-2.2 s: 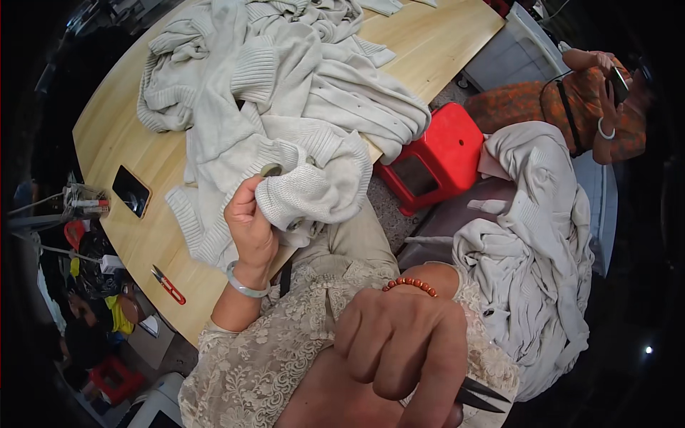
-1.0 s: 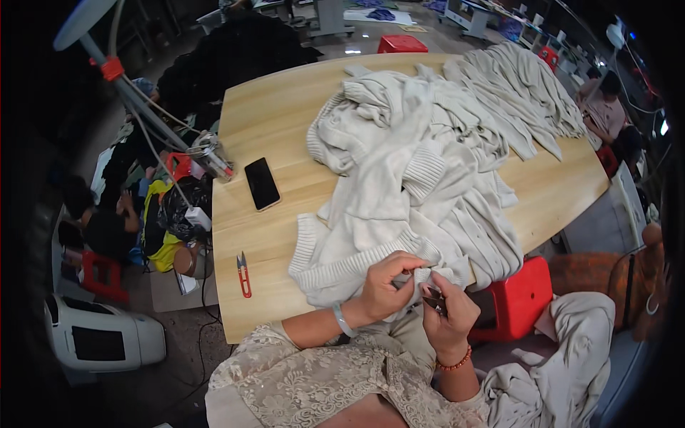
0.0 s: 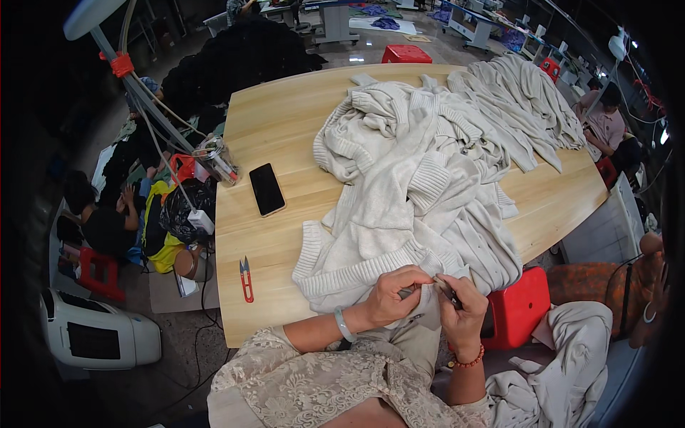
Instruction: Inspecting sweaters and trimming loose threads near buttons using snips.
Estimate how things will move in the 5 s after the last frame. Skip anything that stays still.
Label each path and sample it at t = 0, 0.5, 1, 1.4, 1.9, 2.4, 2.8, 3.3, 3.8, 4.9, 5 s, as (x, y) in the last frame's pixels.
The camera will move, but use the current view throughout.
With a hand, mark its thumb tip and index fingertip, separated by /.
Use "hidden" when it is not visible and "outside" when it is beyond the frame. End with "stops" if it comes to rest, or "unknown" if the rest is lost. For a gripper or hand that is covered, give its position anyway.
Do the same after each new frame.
black thread snips: (449, 293) (456, 292) (468, 273) (470, 247) (441, 290) (458, 286) (454, 283) (444, 296) (442, 294) (435, 306) (435, 306)
cream buttoned knit sweater: (380, 233) (381, 228) (388, 249) (407, 242) (404, 241) (408, 244) (407, 245) (406, 245) hidden (412, 248) (411, 248)
left hand: (416, 290)/(428, 280) (419, 288)/(428, 277) (424, 314)/(428, 298) (414, 300)/(422, 288) (414, 278)/(426, 272) (422, 283)/(426, 257) (413, 287)/(421, 270) (412, 291)/(419, 272) unknown
right hand: (442, 291)/(443, 275) (441, 291)/(446, 271) (449, 267)/(455, 259) (450, 241)/(451, 238) (438, 288)/(437, 268) (443, 282)/(442, 273) (441, 284)/(444, 267) (440, 305)/(452, 282) (440, 303)/(452, 282) (436, 306)/(443, 289) (438, 306)/(444, 289)

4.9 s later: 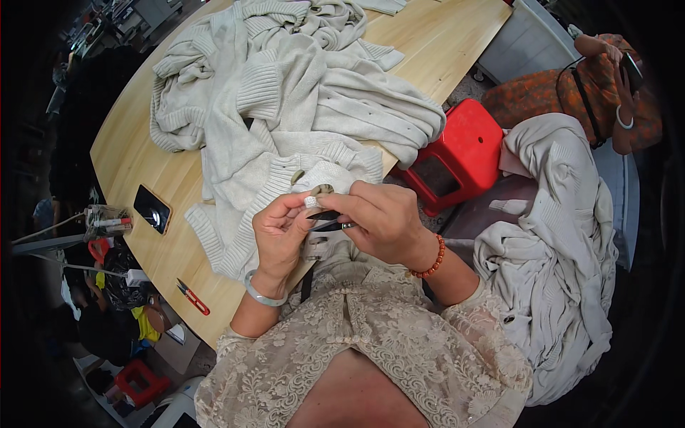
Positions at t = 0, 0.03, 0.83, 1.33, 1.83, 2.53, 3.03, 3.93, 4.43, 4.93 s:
black thread snips: (336, 220) (337, 220) (332, 222) (355, 208) (342, 205) (337, 204) (342, 202) (338, 202) (349, 202) (383, 182)
left hand: (310, 216)/(310, 193) (310, 217)/(311, 193) (309, 213)/(310, 190) (295, 204)/(300, 183) (299, 210)/(303, 186) (305, 209)/(312, 187) (303, 206)/(311, 184) (305, 207)/(311, 184) (305, 206)/(312, 183) (318, 203)/(318, 179)
right hand: (342, 217)/(329, 198) (345, 215)/(330, 197) (344, 213)/(331, 195) (344, 233)/(343, 191) (343, 218)/(341, 193) (340, 215)/(339, 193) (344, 214)/(343, 188) (344, 212)/(344, 188) (347, 213)/(348, 188) (364, 186)/(377, 165)

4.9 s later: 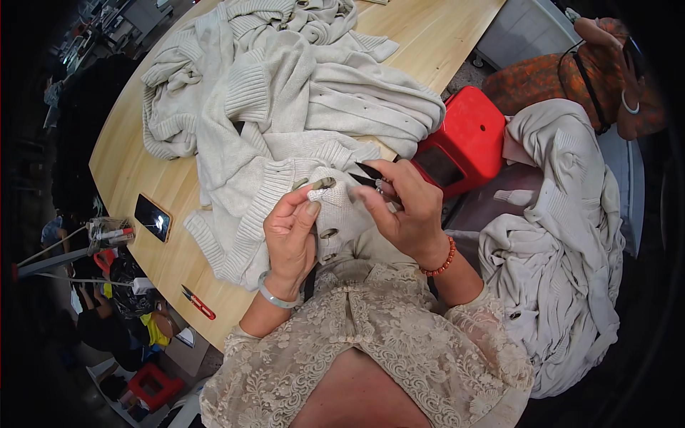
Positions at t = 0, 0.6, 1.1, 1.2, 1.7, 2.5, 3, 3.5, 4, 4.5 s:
black thread snips: (378, 182) (377, 252) (356, 177) (357, 180) (353, 188) (349, 200) (353, 188) (342, 132) (351, 203) (354, 195)
left hand: (312, 207)/(312, 181) (309, 197)/(312, 179) (317, 200)/(316, 180) (317, 204)/(315, 182) (323, 212)/(322, 190) (320, 209)/(316, 190) (318, 197)/(319, 178) (324, 225)/(301, 180) (319, 207)/(310, 170) (330, 214)/(322, 183)
right hand: (358, 187)/(370, 165) (370, 269)/(361, 263) (339, 186)/(335, 177) (341, 189)/(338, 180) (332, 199)/(338, 190) (353, 211)/(347, 191) (336, 199)/(335, 177) (323, 139)/(326, 134) (352, 206)/(332, 184) (353, 202)/(345, 191)

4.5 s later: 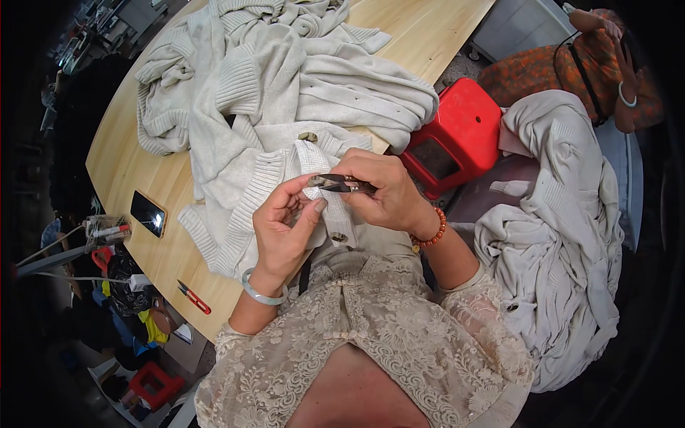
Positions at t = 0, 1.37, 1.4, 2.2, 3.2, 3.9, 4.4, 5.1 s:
black thread snips: (345, 184) (341, 189) (341, 189) (345, 186) (343, 186) (355, 197) (404, 172) (333, 182)
left hand: (321, 204)/(313, 172) (318, 198)/(315, 175) (318, 198)/(315, 175) (322, 200)/(318, 176) (324, 199)/(320, 174) (322, 194)/(322, 174) (314, 191)/(312, 170) (319, 200)/(320, 178)
right hand: (344, 191)/(336, 180) (344, 202)/(341, 173) (344, 203)/(341, 173) (350, 199)/(348, 178) (349, 198)/(347, 174) (363, 192)/(351, 178) (378, 167)/(377, 163) (330, 186)/(322, 174)

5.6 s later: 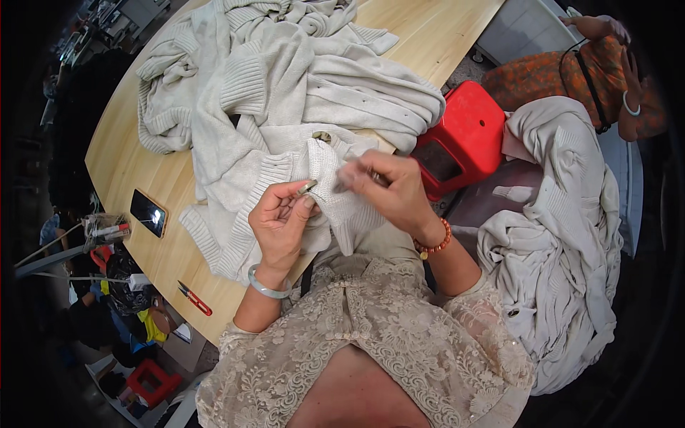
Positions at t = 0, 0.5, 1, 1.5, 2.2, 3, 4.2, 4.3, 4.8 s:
black thread snips: (375, 177) (358, 209) (358, 275) (367, 174) (393, 129) (384, 212) (380, 190) (382, 188) (378, 200)
left hand: (311, 198)/(306, 180) (315, 198)/(309, 178) (317, 196)/(310, 177) (334, 199)/(326, 176) (341, 218)/(338, 183) (329, 199)/(340, 181) (340, 213)/(339, 190) (339, 213)/(337, 190) (337, 212)/(334, 191)
right hand: (349, 174)/(347, 176) (347, 209)/(340, 183) (356, 270)/(342, 267) (350, 182)/(342, 174) (369, 138)/(359, 138) (372, 207)/(361, 183) (370, 201)/(360, 175) (373, 202)/(364, 172) (381, 213)/(374, 184)

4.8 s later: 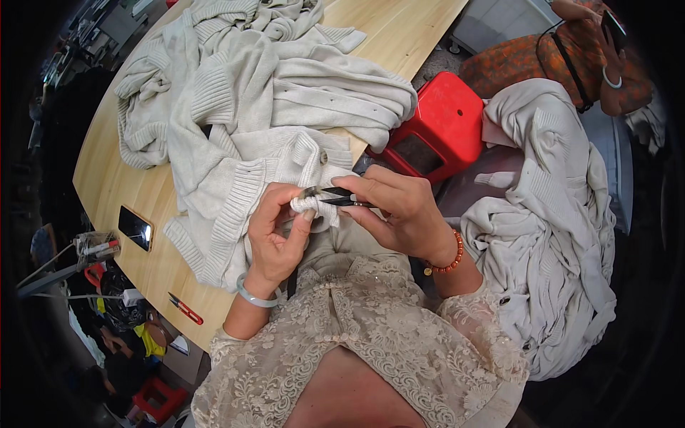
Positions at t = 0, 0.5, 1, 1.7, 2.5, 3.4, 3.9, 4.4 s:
right hand: (352, 210)/(340, 181) (350, 211)/(346, 182) (350, 207)/(345, 179) (340, 209)/(338, 182) (344, 205)/(335, 181) (347, 214)/(335, 192) stops

